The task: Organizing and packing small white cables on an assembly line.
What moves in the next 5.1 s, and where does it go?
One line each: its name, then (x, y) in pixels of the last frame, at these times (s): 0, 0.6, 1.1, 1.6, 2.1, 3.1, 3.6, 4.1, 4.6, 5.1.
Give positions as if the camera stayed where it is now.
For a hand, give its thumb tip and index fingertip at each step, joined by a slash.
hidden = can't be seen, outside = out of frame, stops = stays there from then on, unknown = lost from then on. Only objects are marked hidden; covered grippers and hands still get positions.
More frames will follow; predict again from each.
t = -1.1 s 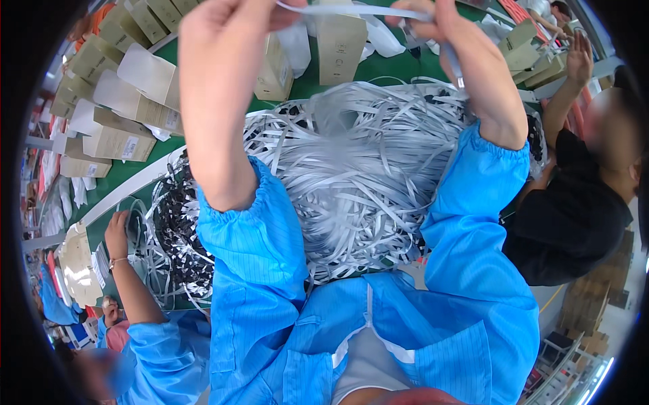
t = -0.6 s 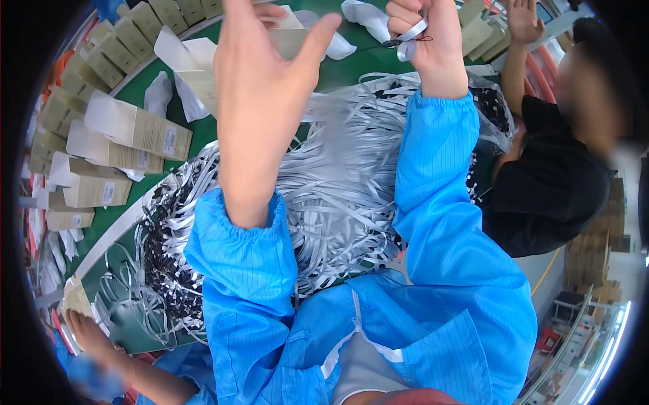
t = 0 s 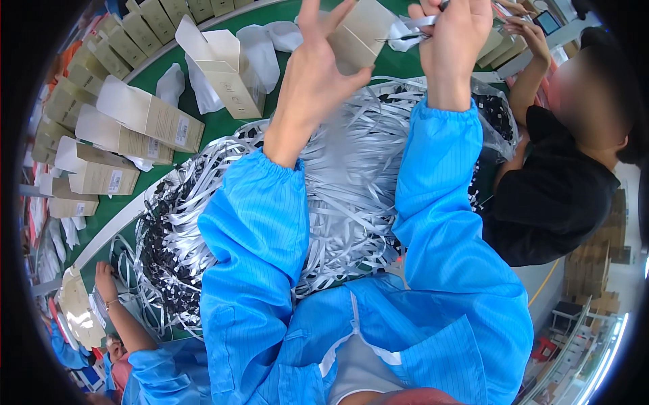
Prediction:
beige cardboard box: (360, 35) (334, 35) (373, 38) (430, 44) (442, 45) (442, 45) hidden hidden hidden hidden
beige cardboard box: (229, 73) (229, 73) (229, 73) (229, 73) (229, 73) (229, 73) (229, 73) (229, 73) (229, 73) (382, 44)
white strap with black tip: hidden hidden hidden hidden hidden (441, 73) (288, 83) (349, 60) (389, 50) (401, 26)
left hand: (380, 49)/outside (373, 52)/outside (371, 60)/outside (388, 109)/(377, 102) (384, 108)/(377, 103) (400, 100)/(401, 134) outside/(293, 25) (277, 4)/(281, 17) (351, 58)/(318, 27) (374, 76)/(344, 30)
right hand: outside outside (393, 32)/outside (441, 32)/(461, 19) (390, 47)/(382, 34) (555, 13)/(528, 13) (351, 82)/(352, 35) outside outside outside

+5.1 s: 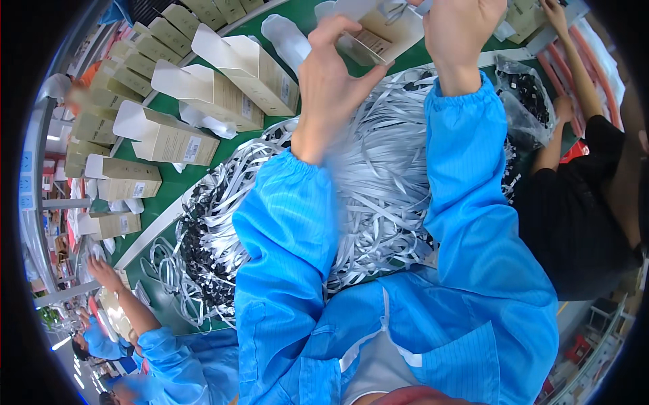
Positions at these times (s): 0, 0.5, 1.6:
beige cardboard box: (379, 34) (358, 61) (420, 34)
left hand: (391, 65)/(346, 23) (388, 47)/outside (359, 82)/(362, 77)

